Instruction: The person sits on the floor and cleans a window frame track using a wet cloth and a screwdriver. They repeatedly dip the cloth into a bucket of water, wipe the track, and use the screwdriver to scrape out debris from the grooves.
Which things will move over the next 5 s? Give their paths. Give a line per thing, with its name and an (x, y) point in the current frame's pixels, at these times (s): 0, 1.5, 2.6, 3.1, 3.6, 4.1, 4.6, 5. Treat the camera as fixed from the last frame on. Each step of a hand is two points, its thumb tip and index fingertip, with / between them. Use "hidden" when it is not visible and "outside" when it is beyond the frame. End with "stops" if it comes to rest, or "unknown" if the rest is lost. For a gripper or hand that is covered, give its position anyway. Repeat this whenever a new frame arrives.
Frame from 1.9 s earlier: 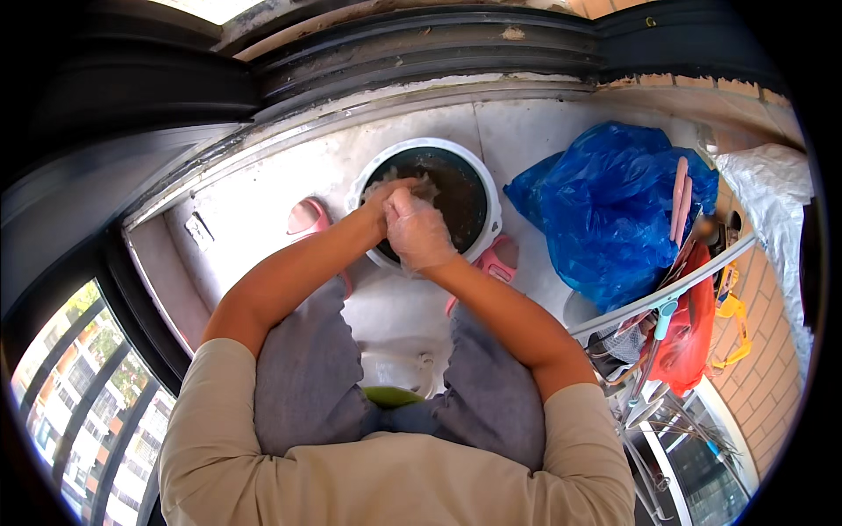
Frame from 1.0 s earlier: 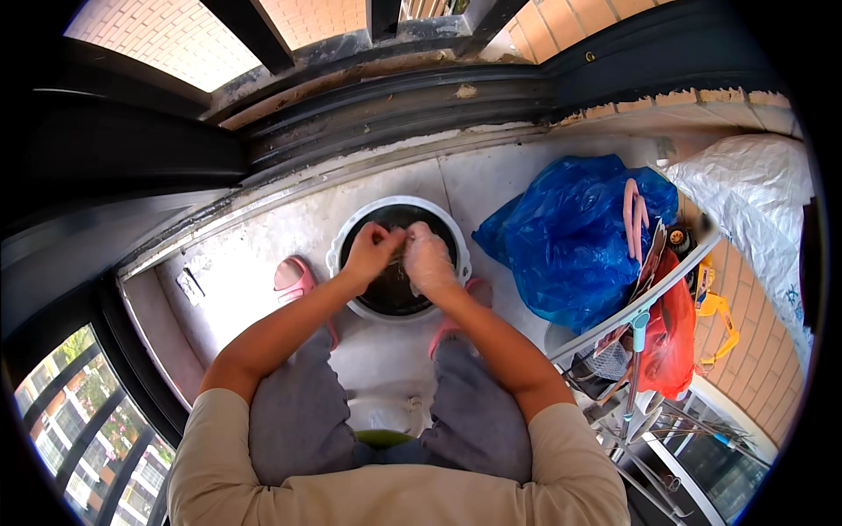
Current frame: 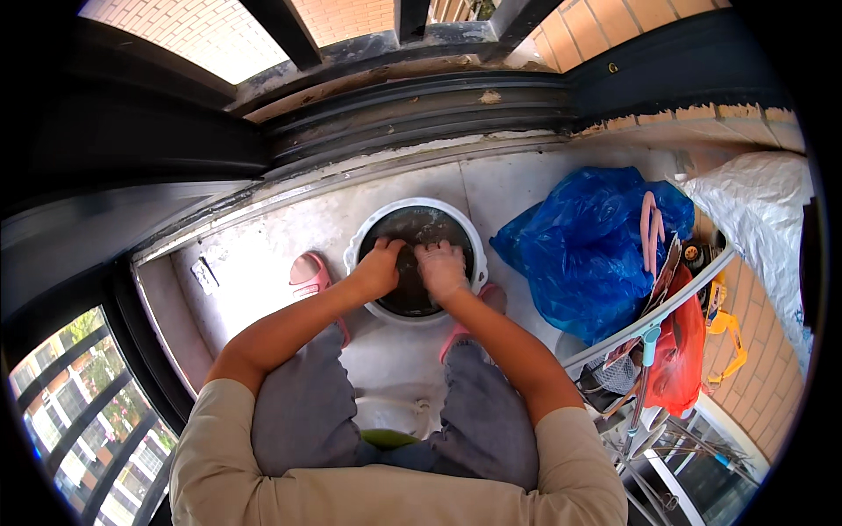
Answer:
pale green cleaning cloth: (409, 260) hidden (435, 246) (450, 132) (438, 88) (469, 84) (480, 86) (512, 86)
left hand: (393, 269)/(402, 240) (431, 273)/(412, 279) (411, 222)/(427, 216) (352, 165)/(355, 153) (352, 103)/(340, 97) (419, 115)/(442, 87) (451, 118)/(477, 91) (489, 113)/(508, 93)
right hand: (426, 266)/(423, 250) (405, 278)/(408, 277) (485, 239)/(489, 230) (558, 141)/(559, 127) (525, 86)/(528, 81) (513, 98)/(507, 93) (499, 102)/(505, 93) (535, 108)/(544, 99)

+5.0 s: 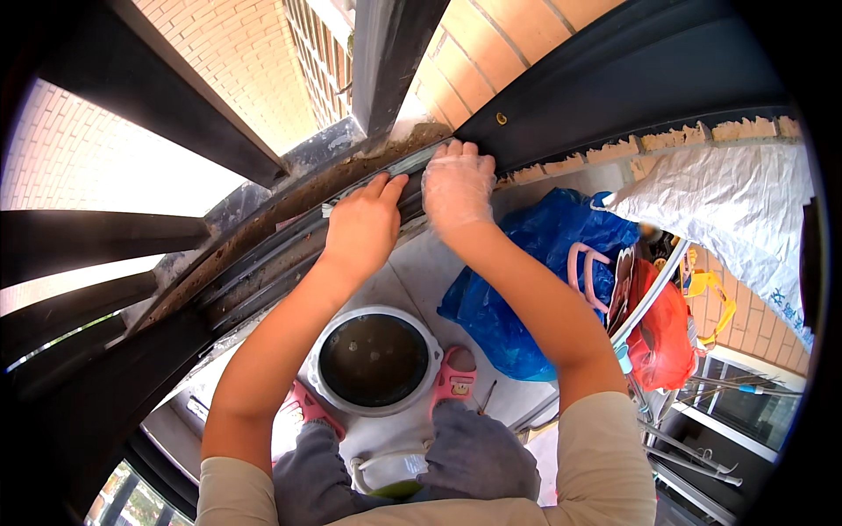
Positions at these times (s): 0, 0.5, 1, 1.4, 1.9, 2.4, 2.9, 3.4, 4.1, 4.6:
pale green cleaning cloth: (405, 164) (435, 152) (450, 143) (448, 141) hidden hidden hidden (345, 198) (322, 209) (288, 230)
left hand: (389, 209)/(401, 179) (417, 190)/(432, 167) (425, 153)/(447, 143) (423, 154)/(442, 141) (418, 154)/(445, 140) (419, 161)/(442, 145) (344, 209)/(365, 180) (311, 241)/(334, 200) (291, 254)/(291, 245) (254, 274)/(249, 261)
right hand: (438, 175)/(445, 159) (441, 271)/(429, 239) (470, 374)/(452, 361) (463, 382)/(448, 371) (450, 388)/(433, 377) (449, 386)/(432, 377) (443, 381)/(428, 371) (395, 260)/(387, 241) (365, 199)/(367, 195) (341, 221)/(340, 217)

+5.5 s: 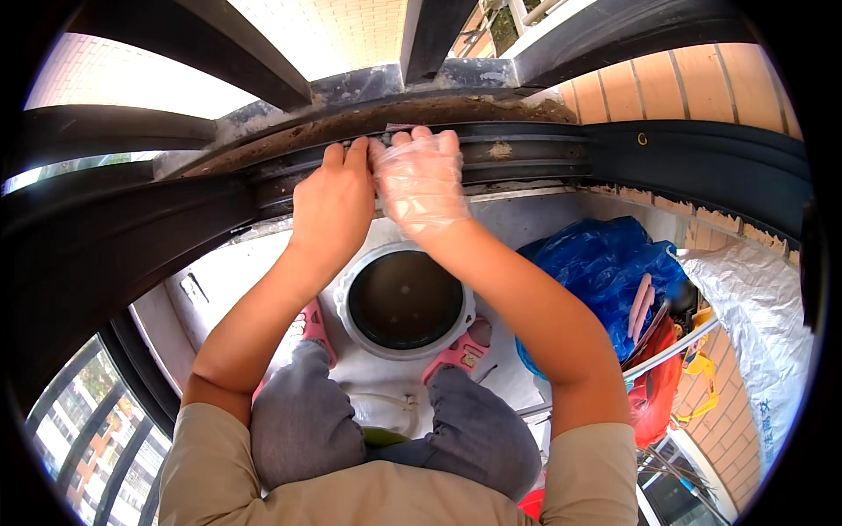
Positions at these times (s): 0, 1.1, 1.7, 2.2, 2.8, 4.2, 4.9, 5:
pale green cleaning cloth: (378, 139) (320, 153) (406, 232) (409, 206) (428, 207) hidden (407, 295) (408, 290)
left hand: (362, 171)/(360, 145) (301, 166)/(299, 150) (412, 242)/(409, 219) (380, 175)/(425, 183) (406, 170)/(427, 171) (394, 279)/(395, 275) stops
right hand: (384, 164)/(382, 150) (374, 161)/(369, 142) (365, 168)/(386, 158) (412, 183)/(414, 176) (459, 235)/(466, 228) (407, 290)/(411, 287) (420, 289)/(429, 281) (411, 297)/(421, 280)

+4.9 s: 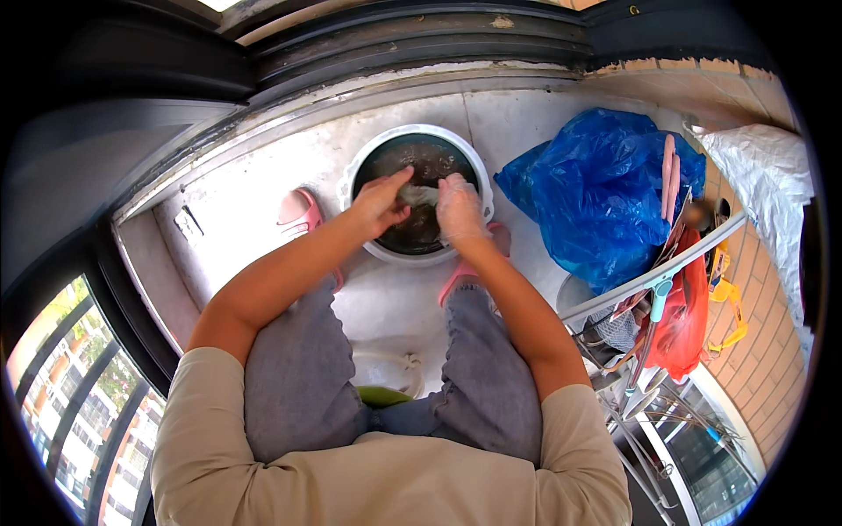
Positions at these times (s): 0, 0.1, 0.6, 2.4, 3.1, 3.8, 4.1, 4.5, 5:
pale green cleaning cloth: (418, 196) (419, 190) (410, 193) (443, 182) (446, 233) (410, 192) (437, 216) (420, 193) (401, 170)
left hand: (410, 170)/(407, 177) (405, 172)/(406, 175) (399, 177)/(401, 177) (438, 181)/(435, 166) (453, 245)/(436, 218) (408, 176)/(408, 199) (451, 223)/(438, 206) (435, 179)/(419, 202) (411, 182)/(403, 187)
right hand: (432, 188)/(441, 182) (422, 196)/(432, 179) (418, 194)/(420, 191) (438, 198)/(433, 179) (419, 264)/(416, 259) (406, 194)/(411, 191) (428, 254)/(439, 242) (403, 211)/(409, 210) (368, 75)/(342, 61)

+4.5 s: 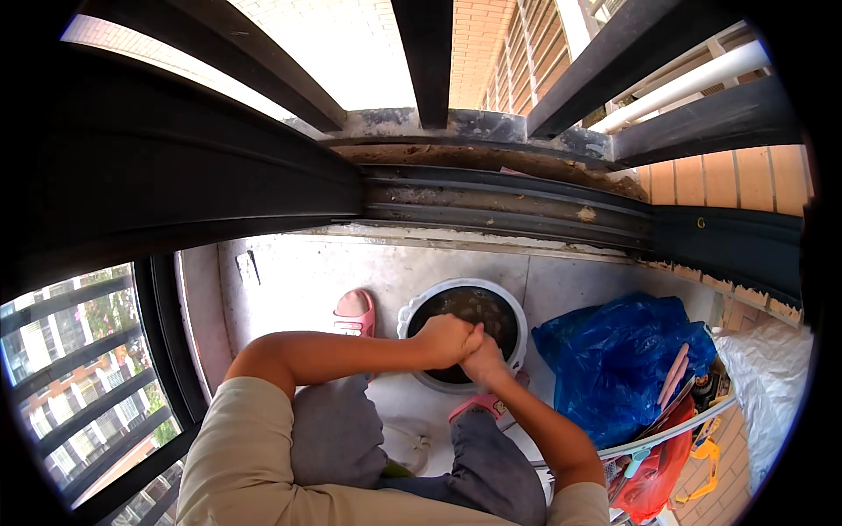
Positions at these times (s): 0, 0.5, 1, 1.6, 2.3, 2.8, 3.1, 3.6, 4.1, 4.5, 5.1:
pale green cleaning cloth: (468, 340) (458, 309) (446, 310) (418, 268) (376, 207) stops
left hand: (484, 331)/(464, 341) (463, 323)/(455, 324) (416, 328)/(432, 307) (336, 216)/(338, 194) (341, 221)/(337, 204) (345, 222)/(340, 203) stops
right hand: (448, 343)/(452, 341) (463, 245)/(446, 224) (406, 206)/(401, 198) (398, 195)/(387, 189) (432, 205)/(417, 197) (435, 191)/(416, 180) (400, 191)/(387, 185) (478, 197)/(460, 189) (413, 198)/(405, 193) (491, 195)/(477, 185) (501, 193)/(489, 183)

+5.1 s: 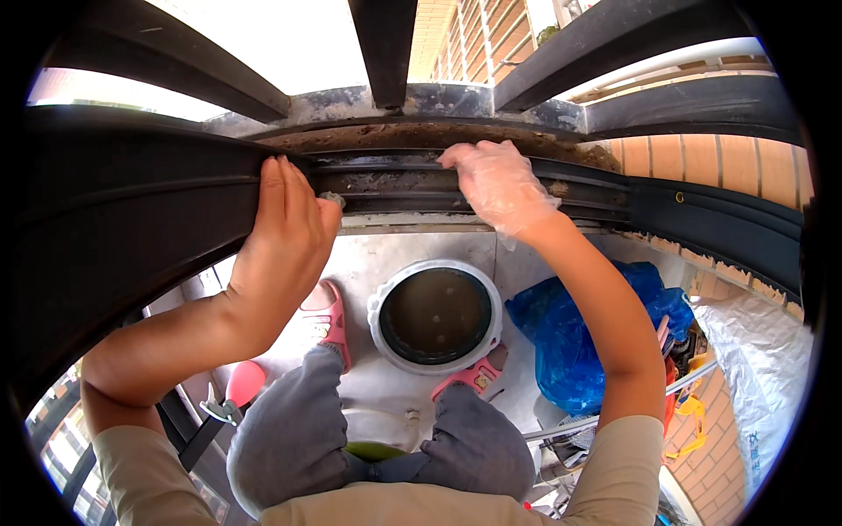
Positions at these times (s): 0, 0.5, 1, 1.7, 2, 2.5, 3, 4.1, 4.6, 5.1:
right hand: (464, 171)/(450, 160) (466, 169)/(449, 155) (451, 176)/(437, 169) (508, 179)/(487, 156) (473, 182)/(470, 176) (457, 180)/(454, 178) (450, 179)/(445, 173) (613, 166)/(618, 152) (628, 153)/(626, 148) (460, 180)/(445, 160)

